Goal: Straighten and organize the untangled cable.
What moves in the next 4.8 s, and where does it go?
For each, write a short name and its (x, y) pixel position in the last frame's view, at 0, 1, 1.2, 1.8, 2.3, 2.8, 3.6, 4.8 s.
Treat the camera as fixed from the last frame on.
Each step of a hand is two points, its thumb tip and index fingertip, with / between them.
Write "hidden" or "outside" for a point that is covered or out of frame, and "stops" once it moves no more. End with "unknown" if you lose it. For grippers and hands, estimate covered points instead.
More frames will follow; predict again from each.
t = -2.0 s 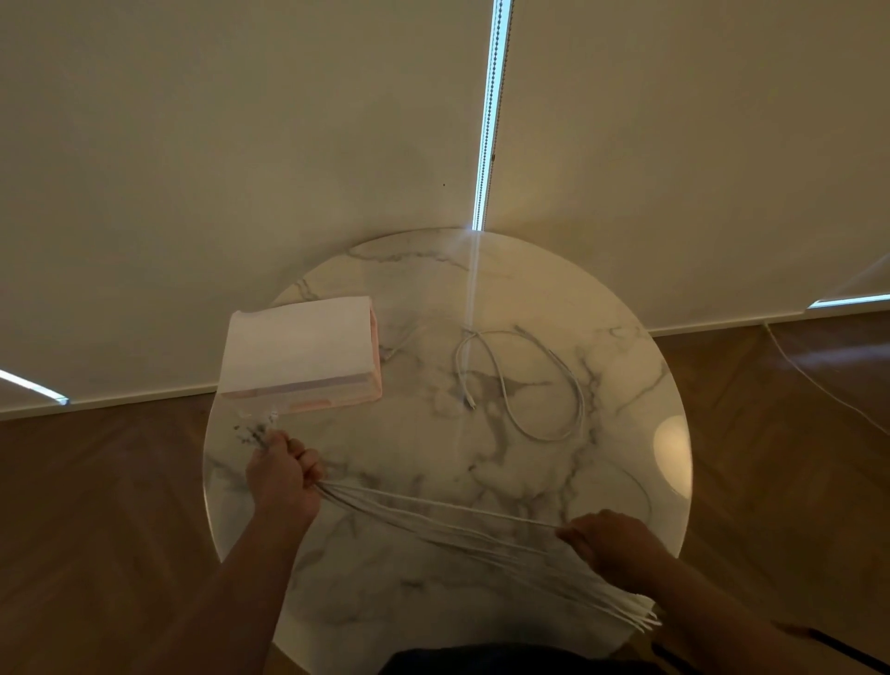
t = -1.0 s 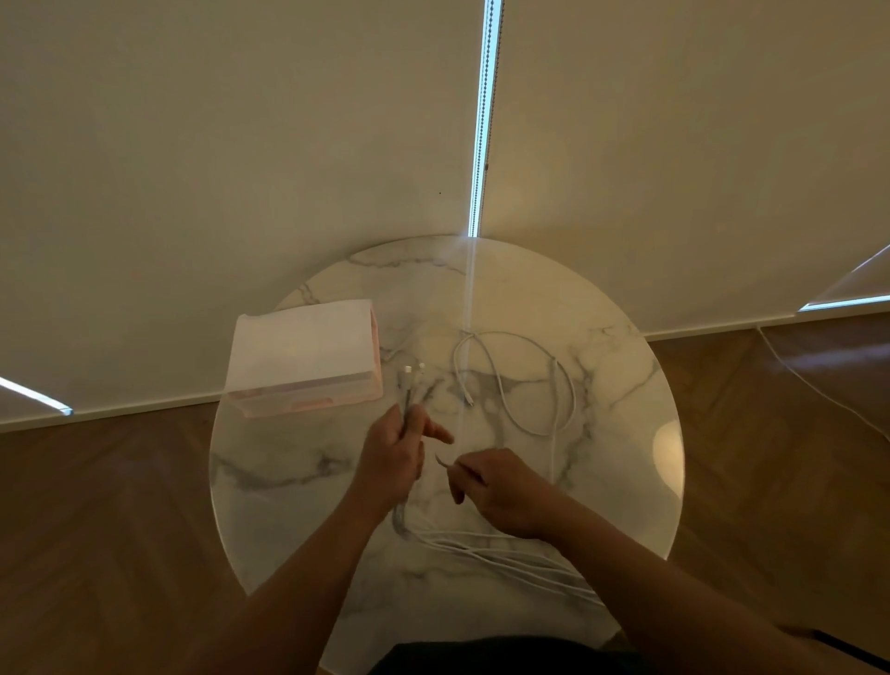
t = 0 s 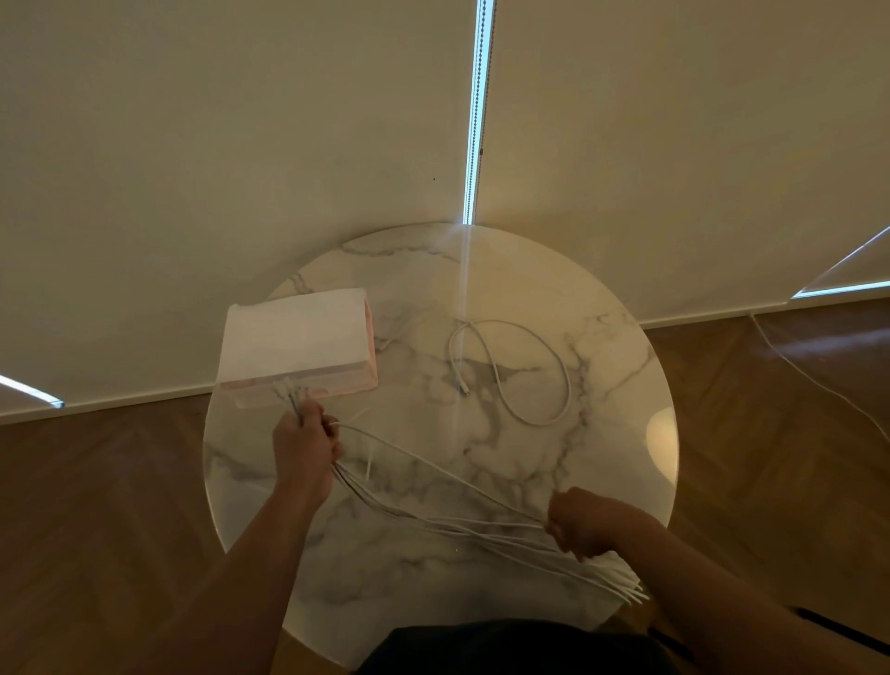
bundle of white cables: (438, 525) (446, 524) (451, 517) (443, 490) (459, 509) (462, 507) (464, 503) (452, 513)
single white cable: (510, 372) (510, 372) (510, 372) (510, 372) (510, 372) (508, 360) (518, 380) (520, 355)
left hand: (307, 396)/(323, 412) (331, 391)/(347, 408) (336, 384)/(350, 400) (295, 380)/(310, 394) (324, 413)/(338, 423) (325, 408)/(349, 416) (332, 409)/(357, 415) (364, 386)/(391, 401)
right hand: (566, 537)/(576, 551) (542, 498)/(536, 491) (545, 474)/(536, 466) (463, 516)/(494, 524) (550, 549)/(545, 511) (496, 400)/(504, 392) (497, 398)/(504, 397) (432, 382)/(419, 401)

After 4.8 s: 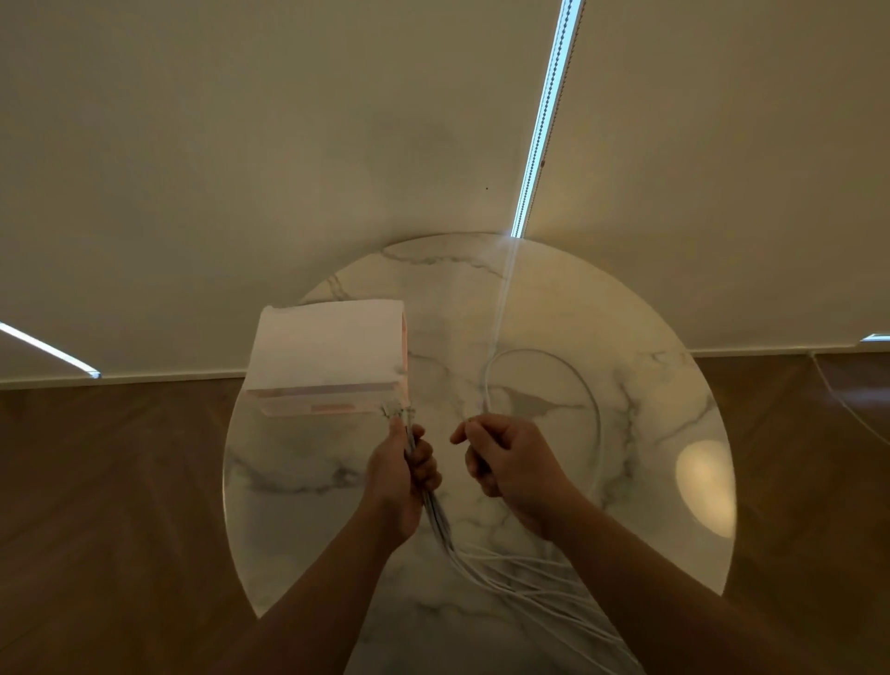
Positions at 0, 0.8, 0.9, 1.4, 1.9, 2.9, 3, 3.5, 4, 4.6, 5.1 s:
bundle of white cables: (480, 573) (469, 576) (470, 576) (463, 556) (484, 571) (479, 603) (471, 594) (462, 576) (468, 584) (467, 578) (487, 587)
single white cable: (577, 411) (593, 502) (593, 504) (595, 520) (624, 539) (539, 533) (508, 522) (499, 521) (526, 532) (464, 515) (558, 534)
left hand: (395, 416)/(423, 435) (409, 427)/(420, 447) (412, 431)/(416, 448) (398, 425)/(400, 435) (345, 455)/(339, 462) (425, 426)/(426, 454) (381, 418)/(390, 446) (324, 441)/(329, 449) (336, 426)/(364, 445) (358, 414)/(366, 437) (356, 417)/(362, 435)
right hand: (471, 425)/(455, 445) (457, 505)/(444, 530) (456, 508)/(443, 533) (469, 536)/(477, 575) (572, 565)/(602, 602) (480, 505)/(499, 553) (514, 519)/(536, 562) (586, 555)/(605, 588) (673, 595)/(671, 578) (459, 504)/(459, 502) (646, 562)/(637, 542)

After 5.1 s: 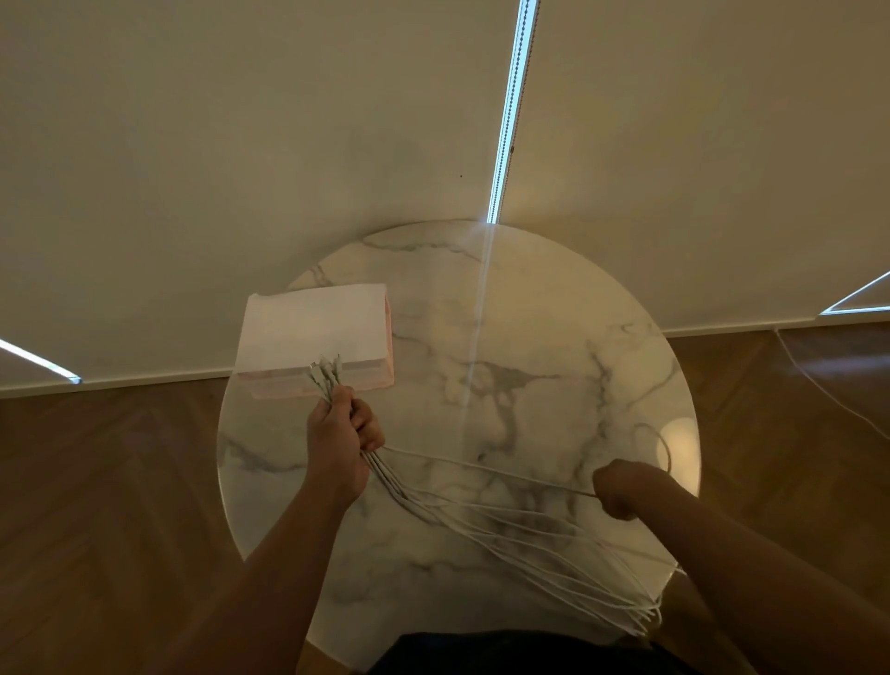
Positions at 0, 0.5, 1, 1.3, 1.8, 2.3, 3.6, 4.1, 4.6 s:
bundle of white cables: (473, 532) (469, 526) (475, 497) (483, 496) (493, 502) (482, 512) (501, 509) (481, 518) (472, 521)
left hand: (346, 387)/(352, 401) (361, 378)/(371, 393) (341, 397)/(337, 403) (348, 401)/(346, 407) (337, 412)/(331, 420) (352, 416)/(349, 430) (351, 432)/(347, 439) (332, 433)/(330, 441) (353, 434)/(346, 440)
right hand: (619, 509)/(611, 494) (389, 492)/(407, 494) (484, 522)/(521, 533) (590, 571)/(618, 578) (612, 565)/(628, 555) (485, 534)/(488, 473) (599, 566)/(631, 573) (561, 559)/(560, 495) (415, 505)/(430, 509)

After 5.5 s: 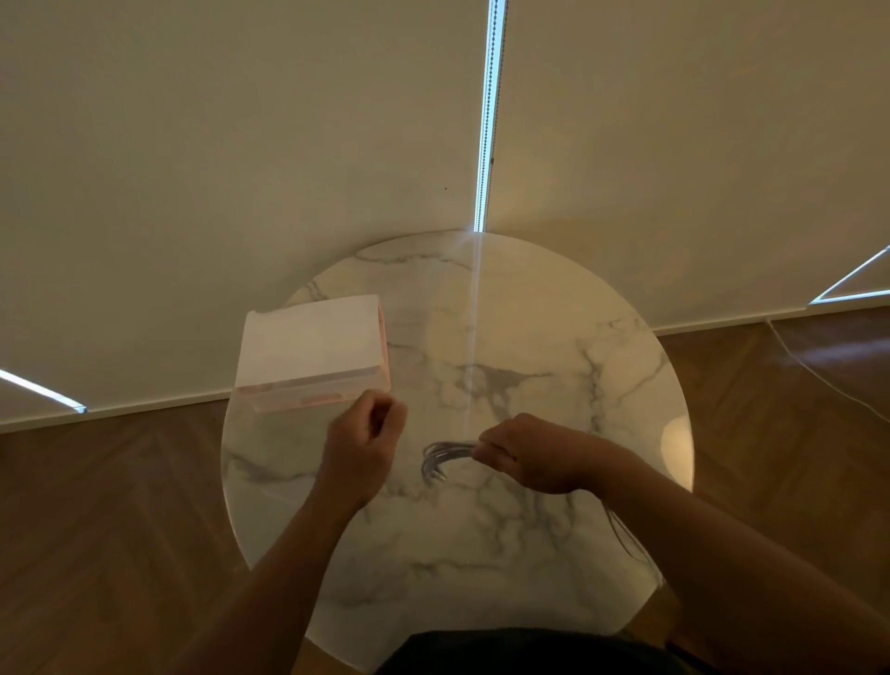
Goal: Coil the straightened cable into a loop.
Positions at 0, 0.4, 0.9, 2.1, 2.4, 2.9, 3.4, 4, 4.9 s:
bundle of white cables: (521, 452) (546, 419) (528, 426) (532, 395) (507, 368) (474, 341) (441, 395) (471, 418) (515, 357)
left hand: (400, 404)/(400, 421) (493, 412)/(484, 457) (453, 387)/(447, 423) (442, 339)/(422, 367) (385, 291)/(383, 326) (358, 215)/(360, 258) (467, 243)/(482, 291) (460, 308)/(463, 349) (467, 308)/(440, 363)
right hand: (470, 448)/(500, 468) (509, 409)/(545, 435) (497, 411)/(512, 446) (523, 407)/(530, 439) (538, 434)/(545, 458) (510, 431)/(524, 451) (419, 479)/(453, 516) (466, 430)/(519, 467) (526, 353)/(540, 393)

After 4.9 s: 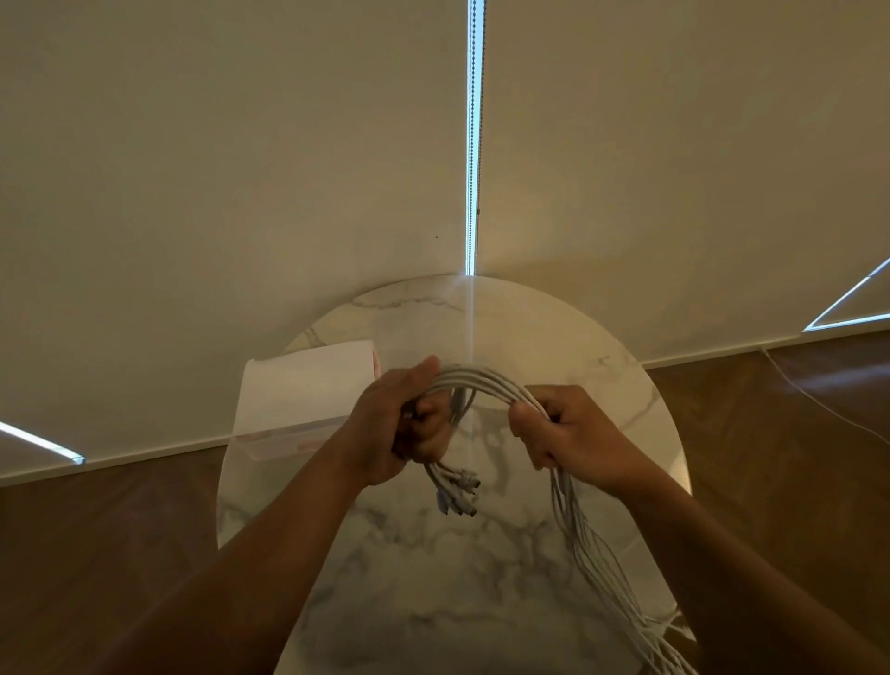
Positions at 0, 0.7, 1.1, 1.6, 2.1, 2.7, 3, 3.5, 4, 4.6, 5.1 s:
bundle of white cables: (494, 404) (468, 398) (444, 375) (450, 402) (470, 440) (471, 454) (460, 408) (472, 392) (448, 404) (459, 417) (470, 434)
left hand: (445, 360)/(422, 412) (435, 315)/(426, 368) (391, 286)/(422, 334) (464, 332)/(465, 383) (496, 386)/(487, 449) (487, 397)/(468, 445) (448, 333)/(448, 389) (468, 322)/(459, 371) (448, 339)/(446, 387) (475, 350)/(466, 397) (478, 376)/(496, 415)
right hand: (505, 399)/(522, 437) (480, 458)/(484, 483) (430, 505)/(441, 492) (429, 475)/(448, 474) (474, 453)/(512, 443) (507, 391)/(514, 408) (507, 417)/(509, 441) (437, 479)/(438, 495) (462, 461)/(464, 466) (457, 452)/(455, 435) (474, 433)/(520, 404)

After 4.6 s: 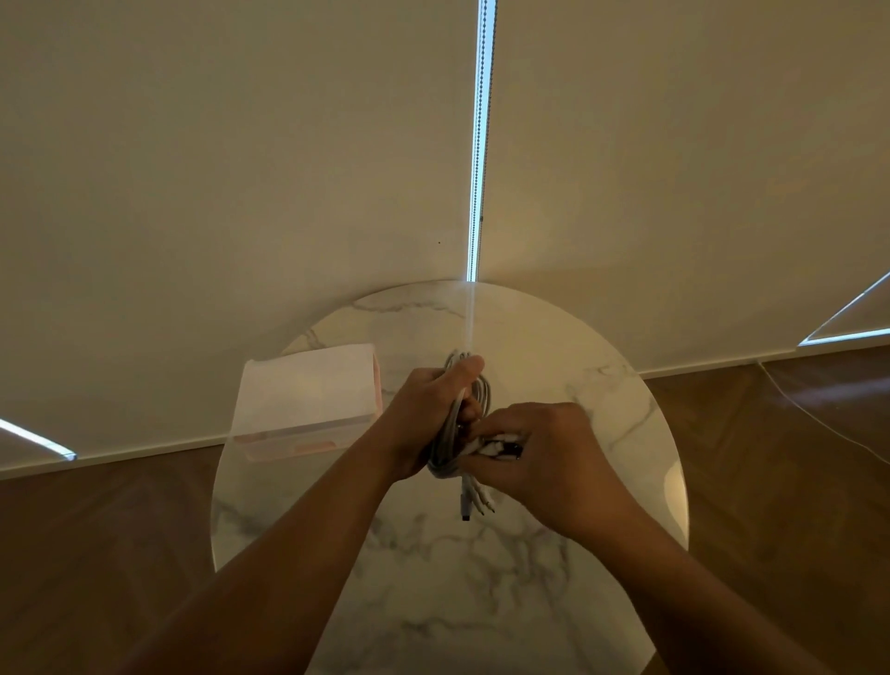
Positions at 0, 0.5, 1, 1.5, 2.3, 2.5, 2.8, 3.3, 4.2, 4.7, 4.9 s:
bundle of white cables: (462, 425) (471, 441) (441, 454) (457, 477) (455, 478) (461, 481) (454, 486) (449, 490) (467, 483) stops
left hand: (479, 357)/(469, 405) (481, 384)/(497, 422) (481, 434)/(464, 459) (494, 481)/(475, 476) (493, 494)/(476, 484) (433, 482)/(444, 454) (441, 502)/(441, 438) (447, 497)/(440, 448) (471, 515)/(444, 459) (449, 513)/(421, 463) (375, 499)/(373, 487)
right hand: (459, 460)/(458, 443) (475, 440)/(522, 412) (491, 483)/(475, 462) (505, 517)/(489, 504) (477, 451)/(467, 456) (481, 462)/(467, 445) (455, 512)/(469, 442) (421, 544)/(465, 454) (466, 520)/(466, 438) (469, 535)/(469, 442) (474, 528)/(474, 450)

